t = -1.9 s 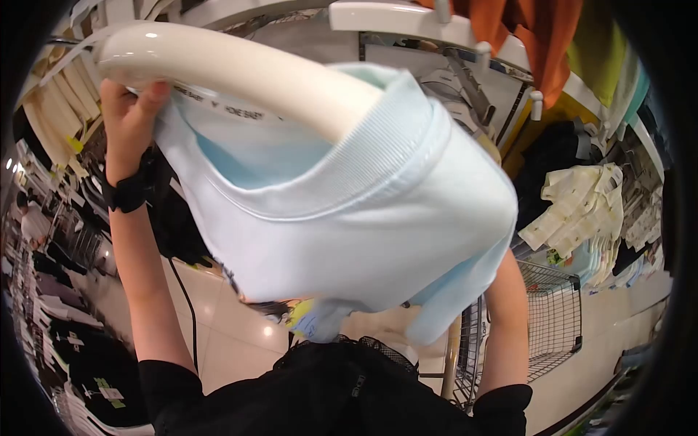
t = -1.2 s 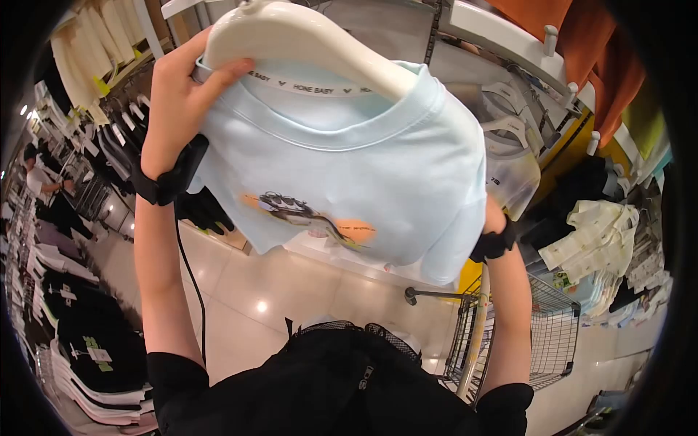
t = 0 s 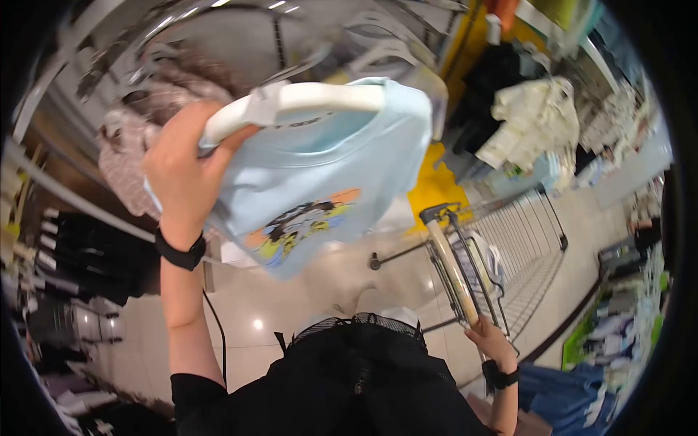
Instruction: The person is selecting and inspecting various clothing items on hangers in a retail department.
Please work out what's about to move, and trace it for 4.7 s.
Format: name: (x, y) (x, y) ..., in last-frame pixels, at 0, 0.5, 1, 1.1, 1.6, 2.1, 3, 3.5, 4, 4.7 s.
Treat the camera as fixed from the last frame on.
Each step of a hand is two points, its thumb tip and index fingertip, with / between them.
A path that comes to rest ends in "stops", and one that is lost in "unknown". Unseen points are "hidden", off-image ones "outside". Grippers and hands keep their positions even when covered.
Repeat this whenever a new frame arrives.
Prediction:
light blue cartoon-print T-shirt on hanger: (316, 174) (324, 195) (350, 227) (367, 228) (457, 215) (493, 204) (526, 199) (534, 186) (525, 161) (511, 167)
metal shopping cart: (502, 262) (491, 260) (515, 243) (525, 238) (560, 228) (570, 207) (583, 185) (600, 144) (600, 144) (589, 171)
left hand: (246, 126)/(222, 111) (255, 150)/(238, 140) (315, 193)/(311, 175) (347, 200)/(347, 180) (461, 192)/(463, 176) (506, 184)/(509, 171) (536, 176)/(538, 167) (551, 163)/(552, 154) (519, 167)/(518, 162) (510, 176)/(509, 174)
right hand: (466, 328)/(477, 316) (446, 300)/(462, 317) (484, 268)/(497, 286) (498, 265)/(509, 282) (542, 237)/(548, 253) (560, 218)/(565, 234) (577, 209)/(580, 219) (558, 180)/(556, 176) (538, 142)/(538, 141) (588, 191)/(589, 198)

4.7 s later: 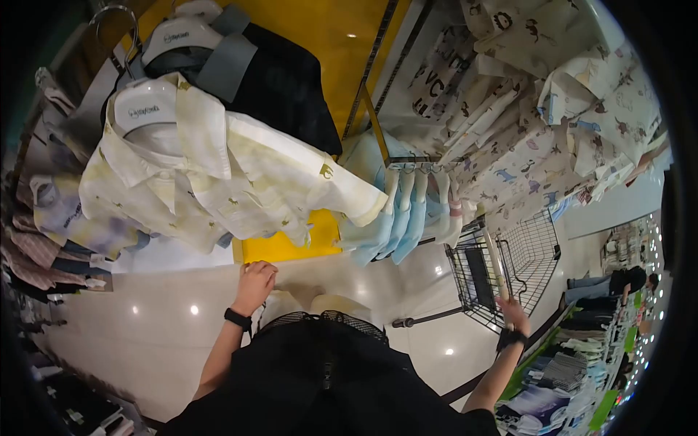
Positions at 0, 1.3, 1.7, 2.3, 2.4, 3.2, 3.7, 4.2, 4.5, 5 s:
metal shopping cart: (510, 267) (425, 341) (405, 352) (373, 354) (372, 348) (361, 330) (322, 349) (240, 374) stops
purple-yellow tie-dye T-shirt on hanger: (166, 380) (166, 380) (166, 380) (349, 352) (348, 349) (322, 333) (186, 411) hidden hidden (66, 330)
left hand: (272, 274)/(274, 270) (238, 307)/(239, 303) (242, 354)/(253, 342) (238, 377)/(235, 376) (233, 375)/(231, 374) (218, 357)/(217, 360) (206, 345)/(209, 347) (164, 347)/(163, 334) (118, 348)/(85, 299) (92, 335)/(88, 315)
right hand: (501, 292)/(506, 297) (376, 396)/(381, 403) (386, 372)/(385, 371) (386, 364)/(401, 362) (385, 360)/(399, 358) (373, 347)/(378, 346) (374, 393)/(378, 397) outside unknown

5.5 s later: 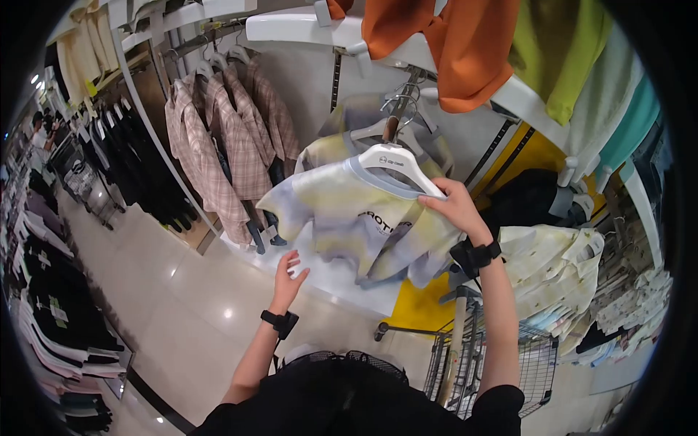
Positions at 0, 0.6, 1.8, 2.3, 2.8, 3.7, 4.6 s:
metal shopping cart: (496, 365) (496, 365) (496, 365) (496, 365) (488, 368) (488, 379) (542, 388)
purple-yellow tie-dye T-shirt on hanger: (365, 218) (351, 212) (361, 231) stops
left hand: (309, 268)/(297, 249) (312, 179)/(312, 159) (301, 241)/(295, 234) (286, 272)/(283, 263) (260, 331)/(264, 330) (259, 315)/(261, 318) (324, 342)/(324, 343)
right hand: (423, 197)/(428, 193) (411, 198)/(418, 184) (404, 269)/(413, 269) (411, 303)/(415, 299) (446, 367)/(450, 382) (460, 379)/(461, 395) (523, 392)/(523, 403)

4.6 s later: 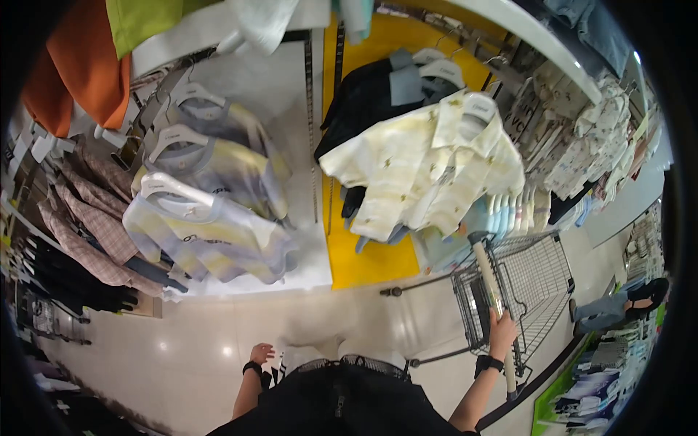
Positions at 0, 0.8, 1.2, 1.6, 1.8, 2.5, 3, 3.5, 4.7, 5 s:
metal shopping cart: (518, 292) (540, 296) (536, 301) (540, 291) (545, 284) (563, 258) stops
left hand: (270, 344)/(272, 344) (281, 363)/(283, 362) (288, 377)/(290, 376) (295, 373)/(297, 372) (305, 362)/(307, 361) (361, 325)/(362, 327) (356, 328)/(356, 328) (342, 338)/(342, 338) (349, 363)/(349, 364) (348, 354)/(349, 354)
right hand: (493, 308)/(502, 319) (521, 301)/(528, 311) (522, 300)/(529, 308) (529, 291)/(536, 299) (534, 287)/(540, 295) (588, 249)/(590, 241) (623, 104)/(628, 93) (622, 103)/(627, 93) (499, 196)/(506, 187) (506, 195)/(509, 194)

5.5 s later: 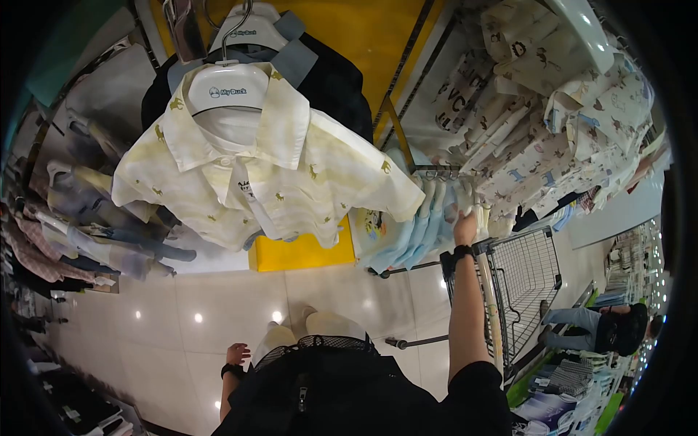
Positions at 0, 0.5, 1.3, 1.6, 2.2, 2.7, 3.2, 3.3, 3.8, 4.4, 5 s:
light blue sleeveless dress on hanger: (453, 218) (408, 262) (334, 378) (252, 394) (139, 401) (124, 428) (100, 359) (86, 359) (114, 379) (150, 362) outside
left hand: (243, 343)/(246, 342) (243, 319)/(247, 319) (278, 357)/(284, 322) (222, 346)/(223, 323) (178, 339)/(176, 328) (106, 366)/(68, 328) (166, 328)/(164, 318) (165, 320)/(164, 315) (122, 316)/(129, 318) (133, 327)/(132, 325) (161, 377)/(155, 360)
right hand: (460, 208)/(469, 207) (444, 291)/(451, 290) unknown

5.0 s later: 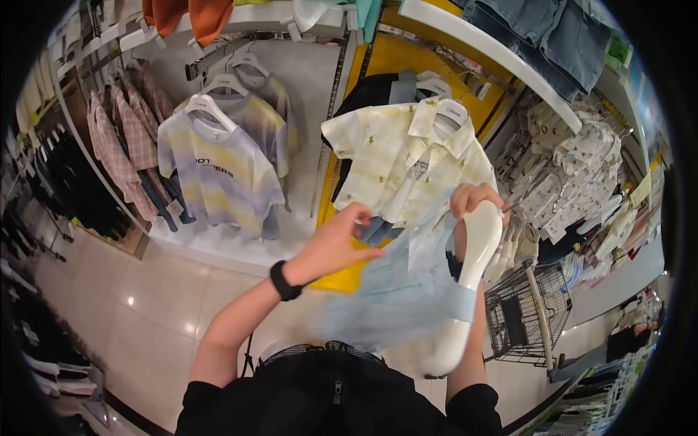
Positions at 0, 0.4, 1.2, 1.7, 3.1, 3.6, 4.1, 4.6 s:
light blue sleeveless dress on hanger: (398, 294) (408, 290) (395, 300) (365, 309) (367, 307) (367, 311) stops
left hand: (376, 234)/(368, 224) (376, 209)/(374, 231) (356, 245)/(343, 230) (369, 262)/(362, 250) (321, 226)/(360, 213) (309, 214)/(366, 209) stops
right hand: (509, 199)/(468, 209) (496, 183)/(472, 211) (489, 229)/(434, 246) (419, 232)/(385, 253) (435, 203)/(402, 225) (436, 209)/(403, 230) (436, 217)/(401, 236) (434, 219)/(402, 237)

